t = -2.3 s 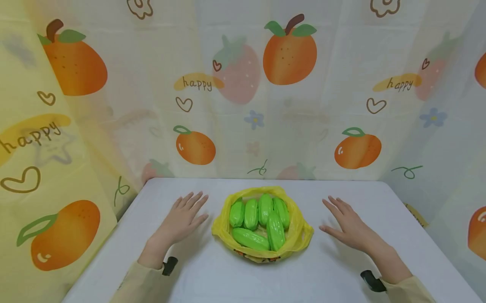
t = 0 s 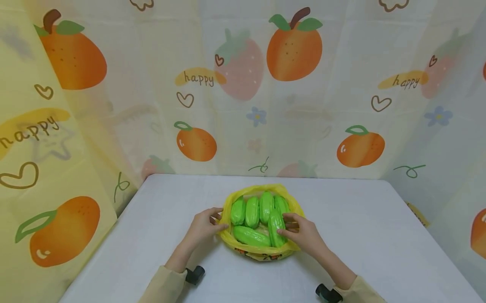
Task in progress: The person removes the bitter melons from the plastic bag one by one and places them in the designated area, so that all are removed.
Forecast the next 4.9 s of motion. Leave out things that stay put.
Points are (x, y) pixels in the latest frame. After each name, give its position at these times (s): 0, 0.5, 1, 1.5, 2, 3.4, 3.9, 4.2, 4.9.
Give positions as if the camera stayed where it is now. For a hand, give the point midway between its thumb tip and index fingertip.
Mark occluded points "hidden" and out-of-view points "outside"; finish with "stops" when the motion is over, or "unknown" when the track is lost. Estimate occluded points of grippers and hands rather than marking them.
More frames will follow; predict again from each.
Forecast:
green bitter melon: (276, 228) (277, 229) (277, 228) (277, 228) (277, 229) (276, 228) (278, 225) (281, 220) (288, 214)
right hand: (275, 222) (275, 223) (276, 226) (276, 228) (275, 228) (273, 227) (275, 221) (278, 217) (285, 210)

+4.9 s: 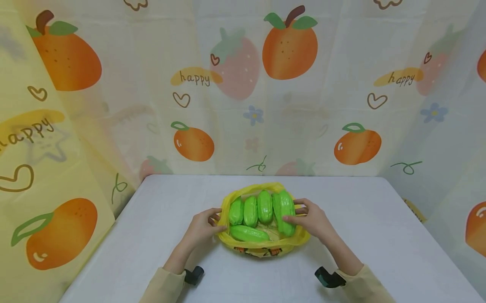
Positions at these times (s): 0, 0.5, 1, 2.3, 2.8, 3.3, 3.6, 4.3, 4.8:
green bitter melon: (286, 213) (295, 205) (303, 202) (324, 201) (328, 201) (329, 202) (329, 204) (327, 207) (326, 208)
right hand: (283, 209) (292, 201) (300, 198) (322, 197) (326, 198) (326, 198) (326, 200) (325, 202) (323, 204)

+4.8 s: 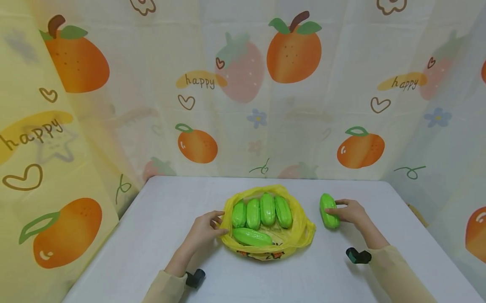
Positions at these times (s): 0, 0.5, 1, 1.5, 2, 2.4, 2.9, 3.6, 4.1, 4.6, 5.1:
right hand: (326, 207) (326, 208) (326, 208) (328, 208) (330, 208) (331, 208) (336, 205) (326, 202) (304, 200) (286, 203) (270, 210)

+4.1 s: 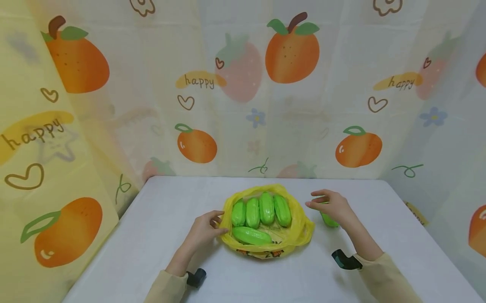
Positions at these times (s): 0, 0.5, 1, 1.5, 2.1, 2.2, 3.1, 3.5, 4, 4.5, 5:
green bitter melon: (252, 236) (252, 236) (252, 236) (252, 236) (252, 236) (252, 236) (252, 237) (252, 237) (254, 235) (257, 225) (263, 220)
right hand: (303, 199) (285, 201) (269, 209) (257, 221) (251, 231) (250, 232) (251, 237) (252, 237) (254, 235) (257, 225) (262, 220)

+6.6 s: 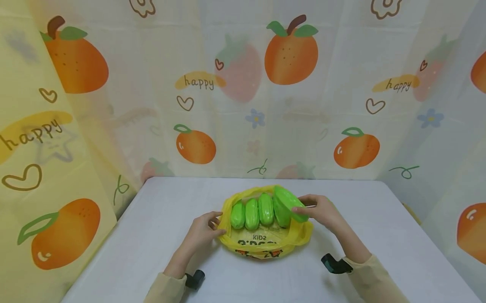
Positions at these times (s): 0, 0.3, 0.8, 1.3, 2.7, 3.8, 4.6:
green bitter melon: (291, 205) (297, 203) (307, 202) (316, 203) (342, 205) (349, 211) (349, 212)
right hand: (289, 204) (295, 202) (306, 203) (314, 202) (340, 206) (348, 210) (347, 212)

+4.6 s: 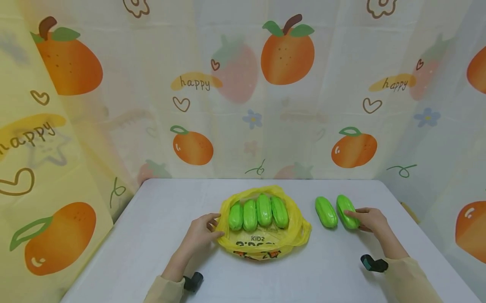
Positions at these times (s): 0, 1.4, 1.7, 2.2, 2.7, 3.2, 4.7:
right hand: (345, 212) (342, 212) (342, 212) (344, 212) (351, 209) (346, 204) (302, 193)

